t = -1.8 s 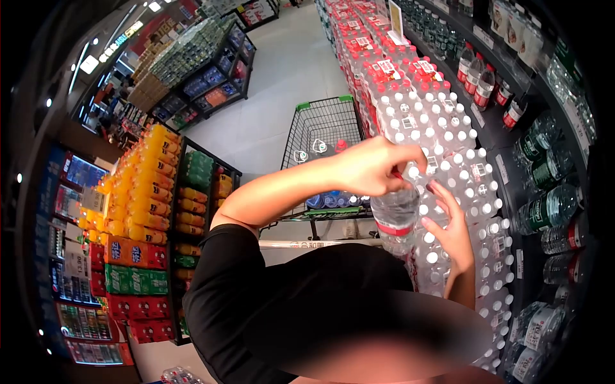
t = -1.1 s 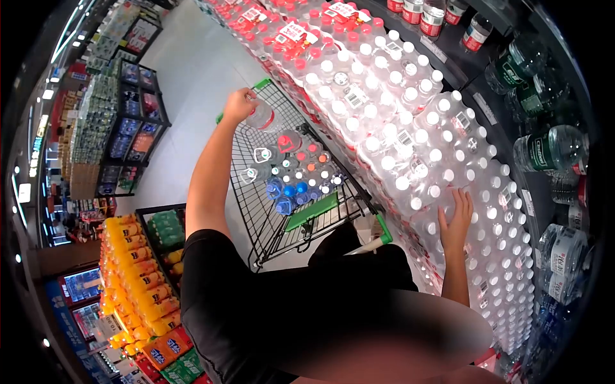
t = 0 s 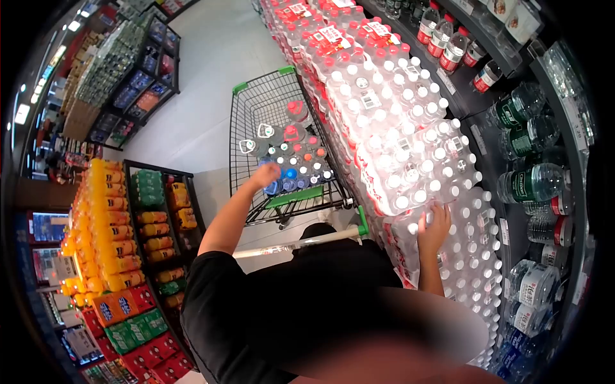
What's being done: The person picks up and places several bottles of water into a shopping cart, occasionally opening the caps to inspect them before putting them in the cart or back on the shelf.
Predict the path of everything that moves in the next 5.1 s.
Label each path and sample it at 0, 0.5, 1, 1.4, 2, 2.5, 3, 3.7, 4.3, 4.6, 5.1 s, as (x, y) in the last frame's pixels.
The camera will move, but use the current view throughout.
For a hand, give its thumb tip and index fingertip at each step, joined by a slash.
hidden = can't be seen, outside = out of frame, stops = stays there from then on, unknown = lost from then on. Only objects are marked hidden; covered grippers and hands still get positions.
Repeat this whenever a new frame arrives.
wire shopping cart with green trim: (282, 149) (279, 160) (267, 177) (267, 188) (278, 193) (290, 198) (288, 212) (290, 237) (314, 254) (313, 268) (302, 285)
large clear water jug with white label and handle: (533, 282) (533, 282) (533, 282) (533, 282) (533, 282) (533, 282) (533, 282) (533, 282) (534, 286) (541, 265) (540, 259)
left hand: (279, 175)/(279, 173) (280, 210)/(285, 213) (288, 222)/(286, 216) (271, 251)/(262, 235) (271, 261)/(271, 249) (270, 252)/(272, 247) (271, 260)/(269, 254) (271, 284)/(272, 273) (281, 316)/(281, 306) (284, 327)/(285, 317) (283, 332)/(287, 323)
right hand: (426, 215)/(433, 208) (419, 221)/(425, 212) (334, 269)/(335, 251) (329, 276)/(329, 264) (336, 280)/(340, 276) (336, 283)/(340, 279) (335, 288)/(339, 284) (337, 312)/(340, 304) (546, 309)/(555, 310) (556, 282)/(569, 279) (571, 273)/(573, 264)

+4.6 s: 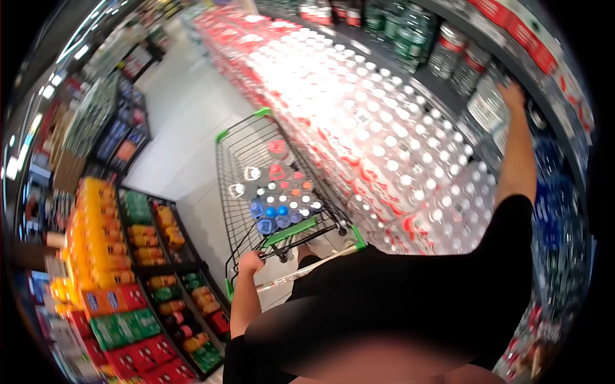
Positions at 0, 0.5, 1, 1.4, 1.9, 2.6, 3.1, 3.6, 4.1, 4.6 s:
large clear water jug with white label and handle: (488, 104) (487, 104) (488, 103) (490, 104) (490, 108) (489, 109) (410, 169) (338, 232) (362, 228) (360, 220)
left hand: (263, 261)/(263, 253) (262, 266)/(265, 258) (267, 266)/(268, 259) (267, 264)/(268, 259) (272, 261)/(270, 256) (276, 253)/(274, 249) (299, 217)/(294, 196) (371, 219)/(373, 188) (400, 213)/(400, 193) (395, 205)/(401, 200)
right hand: (497, 83)/(509, 74) (505, 68)/(507, 68) (511, 70)/(510, 72) (514, 70)/(512, 73) (510, 79)/(511, 84) (516, 75)/(524, 80) (471, 150)/(467, 129) (369, 228)/(356, 216) (386, 227)/(388, 221) (414, 221)/(414, 212)

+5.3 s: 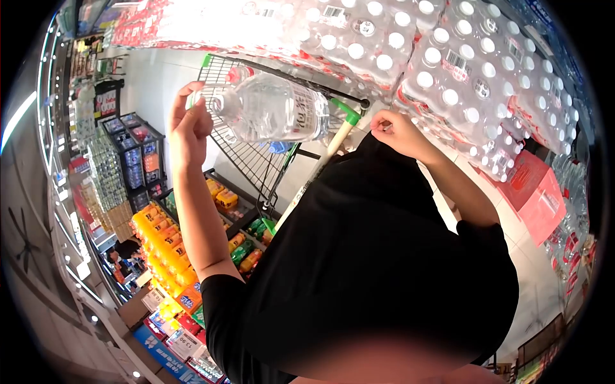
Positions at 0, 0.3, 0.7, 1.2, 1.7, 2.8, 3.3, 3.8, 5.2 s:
wire shopping cart with green trim: (261, 134) (261, 134) (261, 134) (261, 134) (261, 134) (233, 150) (233, 148) stops
large clear water jug with white label and handle: (271, 108) (271, 105) (286, 119) (314, 136) (314, 147) (307, 150) (301, 156) (328, 134) (302, 149)
left hand: (200, 101)/(201, 84) (202, 101)/(200, 84) (237, 133)/(240, 108) (307, 194)/(315, 173) (356, 225)/(367, 191) (283, 165)/(285, 151) (286, 168)/(286, 156) stops
right hand: (374, 133)/(374, 127) (378, 130)/(379, 126) (376, 125)/(376, 120) (375, 139)/(373, 127) (343, 155)/(331, 121) (325, 165)/(339, 140) (319, 168)/(318, 158) (356, 136)/(354, 136) (321, 161)/(320, 159)

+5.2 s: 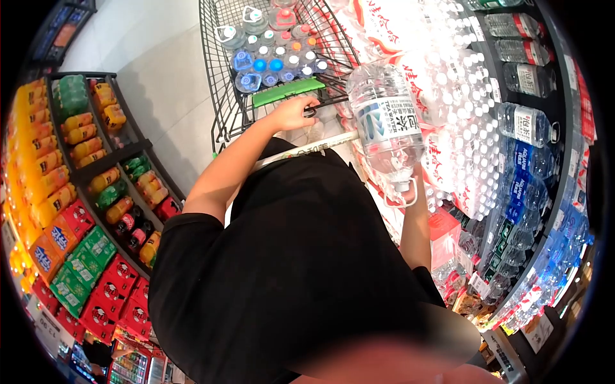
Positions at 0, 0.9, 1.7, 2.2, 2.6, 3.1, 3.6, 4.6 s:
large clear water jug with white label and handle: (386, 123) (398, 133) (384, 132) (384, 128) (386, 130) (383, 124) (385, 124) (397, 111)
left hand: (316, 122)/(317, 106) (365, 84)/(358, 88) (322, 95)/(319, 93) (356, 82)/(354, 83) (348, 91)/(346, 95) (342, 111)/(335, 96) (348, 132)/(356, 79) (385, 147)/(379, 82)
right hand: (414, 149)/(398, 143) (444, 151)/(423, 144) (426, 162)/(409, 152) (432, 158)/(408, 148) (432, 164)/(401, 148) (438, 140)/(416, 137) (432, 129)/(407, 126) (424, 100)/(404, 93)

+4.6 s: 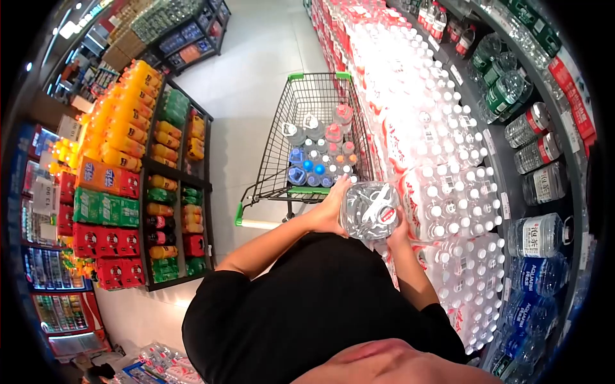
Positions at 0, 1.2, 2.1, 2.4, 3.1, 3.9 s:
large clear water jug with white label and handle: (369, 209) (367, 193) (319, 72) (318, 93) (317, 121) (317, 121)
left hand: (348, 234)/(349, 178) (399, 167)/(388, 168) (327, 47)/(318, 50) (321, 82)/(317, 83) (301, 103)/(298, 100) (302, 205)/(295, 192)
right hand: (400, 205)/(386, 199) (406, 207)/(391, 203) (387, 261)/(382, 263) (367, 270)/(364, 274) (376, 246)/(378, 246) (390, 298)/(393, 290)

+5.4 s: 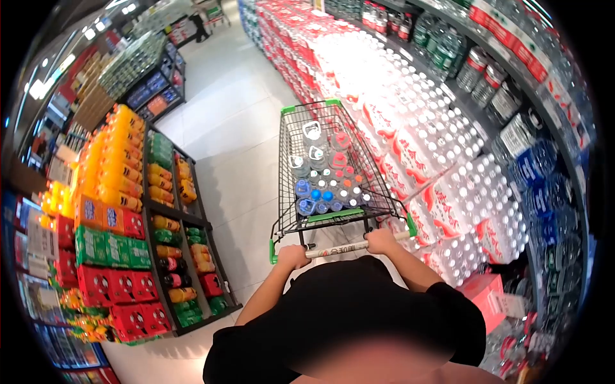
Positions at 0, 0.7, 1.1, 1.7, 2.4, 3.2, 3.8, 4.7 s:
wire shopping cart with green trim: (325, 168) (331, 188) (344, 213) (343, 230) (333, 220) (294, 173) (276, 134) (263, 86)
left hand: (308, 260)/(301, 257) (306, 275)/(299, 272) (333, 306)/(323, 304) (354, 340)/(348, 337) (337, 332)/(329, 330) (269, 263)/(265, 261) (265, 199)/(260, 200) (245, 119)/(242, 121)
right hand: (371, 247)/(372, 243) (375, 269)/(371, 257) (400, 290)/(399, 281) (413, 313)/(411, 307) (396, 308)/(395, 303) (333, 255)/(331, 248) (319, 182)/(321, 173) (287, 105)/(288, 101)

